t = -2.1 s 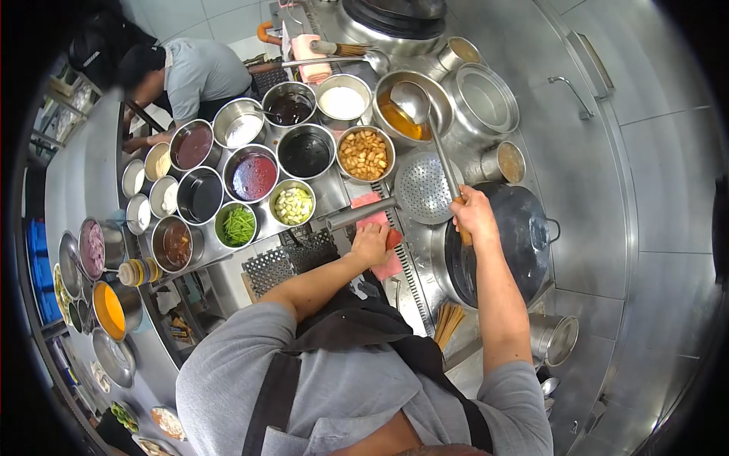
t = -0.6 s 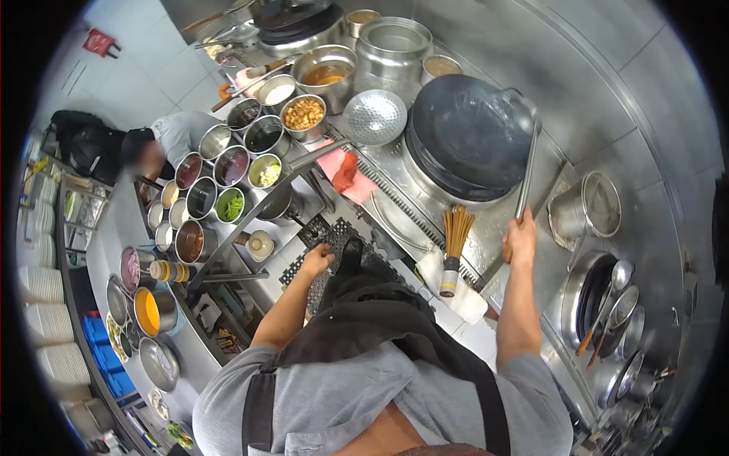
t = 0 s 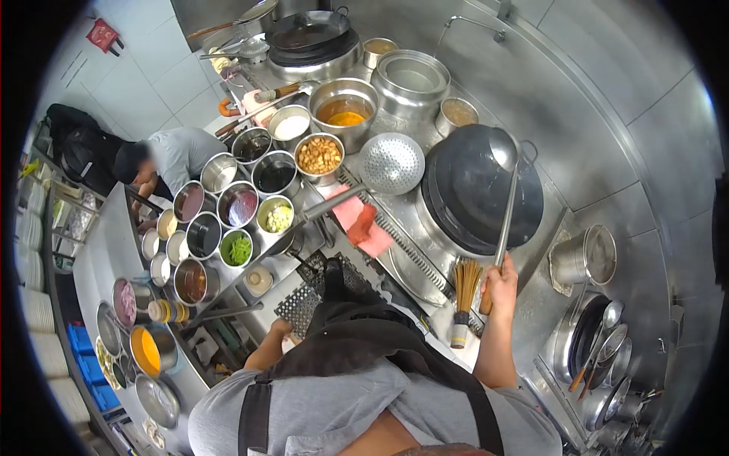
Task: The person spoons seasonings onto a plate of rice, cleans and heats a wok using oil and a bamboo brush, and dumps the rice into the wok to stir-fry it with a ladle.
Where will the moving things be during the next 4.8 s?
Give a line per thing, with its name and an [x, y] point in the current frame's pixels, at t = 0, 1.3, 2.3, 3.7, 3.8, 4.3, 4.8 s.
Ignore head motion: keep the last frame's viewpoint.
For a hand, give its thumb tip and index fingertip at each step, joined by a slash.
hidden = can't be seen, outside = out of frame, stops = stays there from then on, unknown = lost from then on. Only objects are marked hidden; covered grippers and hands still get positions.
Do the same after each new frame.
long steel ladle: [510, 203] [531, 260] [424, 263] [515, 244] [517, 239] [523, 197] [530, 206]
shallow steel bowl: [154, 433] [154, 433] [154, 433] [284, 293] [324, 258] [479, 167] [498, 150]
seasoned white rice: [154, 432] [154, 432] [154, 432] [287, 287] [324, 253] [476, 170] [497, 153]
left hand: [292, 328]/[290, 327] [306, 282]/[304, 280] outside/[243, 455] [273, 312]/[267, 307] [303, 277]/[298, 270] [443, 172]/[442, 167] [469, 161]/[465, 158]
right hand: [490, 263]/[497, 246] [498, 315]/[500, 317] [395, 276]/[397, 285] [493, 307]/[495, 307] [496, 313]/[499, 308] [525, 295]/[540, 270] [520, 288]/[534, 269]

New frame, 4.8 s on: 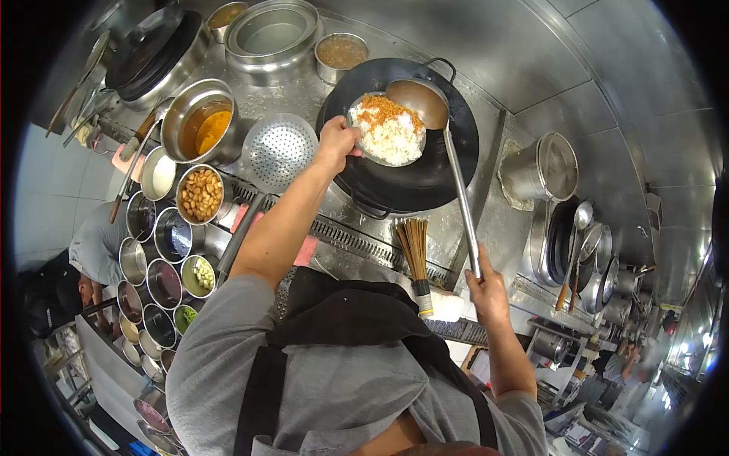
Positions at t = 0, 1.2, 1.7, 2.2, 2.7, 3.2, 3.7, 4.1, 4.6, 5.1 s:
long steel ladle: [454, 163] [450, 202] [425, 180] [426, 184] [429, 198] [421, 213] [440, 230] [439, 209] [428, 202] [435, 166]
shallow steel bowl: [386, 129] [406, 114] [424, 87] [419, 139] [285, 310] outside outside hidden hidden hidden
seasoned white rice: [387, 129] [430, 144] [402, 142] [410, 163] [395, 176] [386, 212] [378, 199] [400, 185] [401, 154] [386, 143]
left hand: [358, 132]/[351, 131] [384, 110]/[387, 105] [388, 78]/[390, 70] [381, 124]/[382, 117] [266, 290]/[259, 293] outside [281, 400]/[282, 398] [293, 321]/[284, 308] [284, 243]/[269, 236] [273, 234]/[271, 229]
right hand: [466, 270]/[478, 240] [453, 272]/[447, 265] [433, 248]/[442, 224] [440, 251]/[446, 226] [436, 246]/[439, 224] [426, 248]/[430, 229] [446, 270]/[452, 250] [453, 269]/[460, 250] [455, 275]/[461, 256] [445, 247]/[454, 231]

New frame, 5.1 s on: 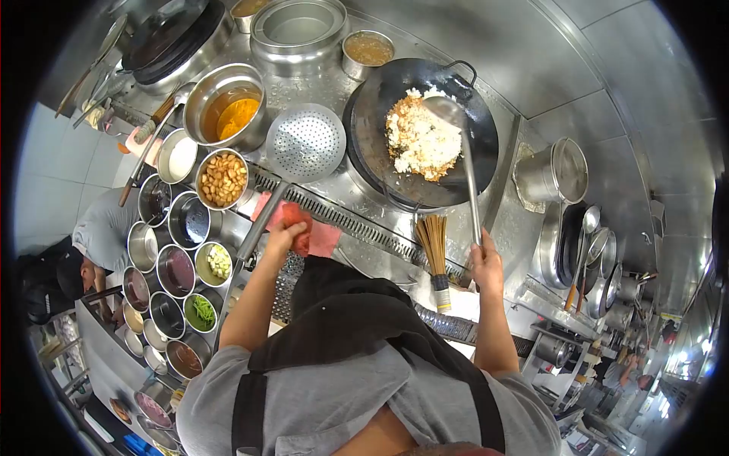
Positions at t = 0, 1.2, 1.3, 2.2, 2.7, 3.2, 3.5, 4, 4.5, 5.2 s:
long steel ladle: [468, 163] [472, 253] [466, 226] [512, 185] [472, 156] [453, 194] [473, 174] [460, 170] [483, 180] [493, 157]
black wok: [423, 132] [420, 156] [429, 146] [423, 137] [426, 126] stops
red cloth: [296, 225] [401, 251] [403, 218] [391, 201] [388, 191] stops
seasoned white rice: [424, 137] [441, 187] [434, 174] [443, 150] [435, 136] [435, 127] [435, 130] [440, 133] stops
left hand: [301, 220]/[299, 215] [410, 227]/[408, 228] [407, 212]/[405, 218] [398, 198]/[397, 193] [395, 185]/[394, 181] stops
right hand: [474, 242]/[482, 227] [511, 329]/[515, 308] [496, 300]/[500, 281] [496, 294]/[506, 273] [476, 233]/[478, 215] [471, 270]/[471, 254] [478, 248]/[480, 232] [468, 244]/[471, 226] [485, 262]/[487, 245] [497, 236]/[502, 217]

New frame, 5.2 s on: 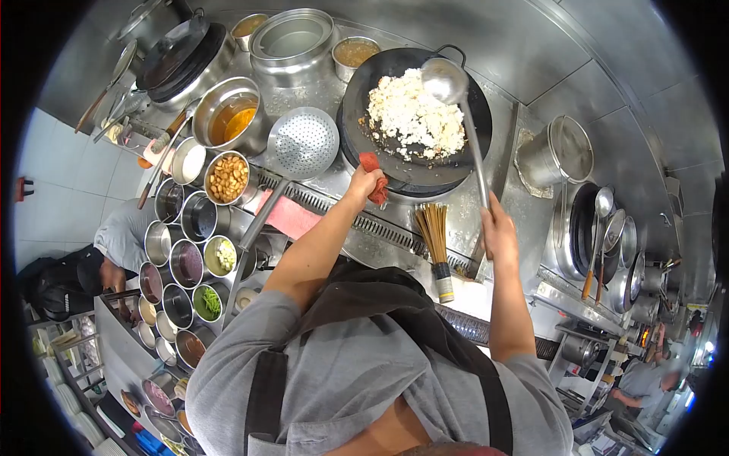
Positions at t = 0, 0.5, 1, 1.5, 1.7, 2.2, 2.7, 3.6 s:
long steel ladle: [470, 130] [481, 141] [466, 155] [452, 133] [475, 111] [433, 178] [449, 206] [481, 153]
black wok: [416, 119] [417, 117] [417, 118] [418, 118] [416, 116] [416, 117] [421, 138] [417, 133]
red cloth: [375, 178] [374, 178] [375, 177] [375, 178] [375, 178] [376, 179] [386, 197] [372, 187]
seasoned white rice: [415, 114] [416, 114] [412, 114] [416, 113] [416, 112] [416, 118] [408, 153] [421, 127]
left hand: [381, 171]/[381, 167] [381, 171]/[381, 166] [383, 171]/[383, 167] [383, 170]/[384, 167] [382, 172]/[381, 170] [383, 173]/[382, 171] [389, 195]/[387, 195] [378, 180]/[379, 177]
right hand: [485, 210]/[490, 191] [483, 225]/[488, 210] [477, 222]/[479, 209] [470, 193]/[474, 181] [474, 190]/[486, 169] [479, 251]/[478, 224] [497, 284]/[499, 263] [490, 256]/[500, 235]

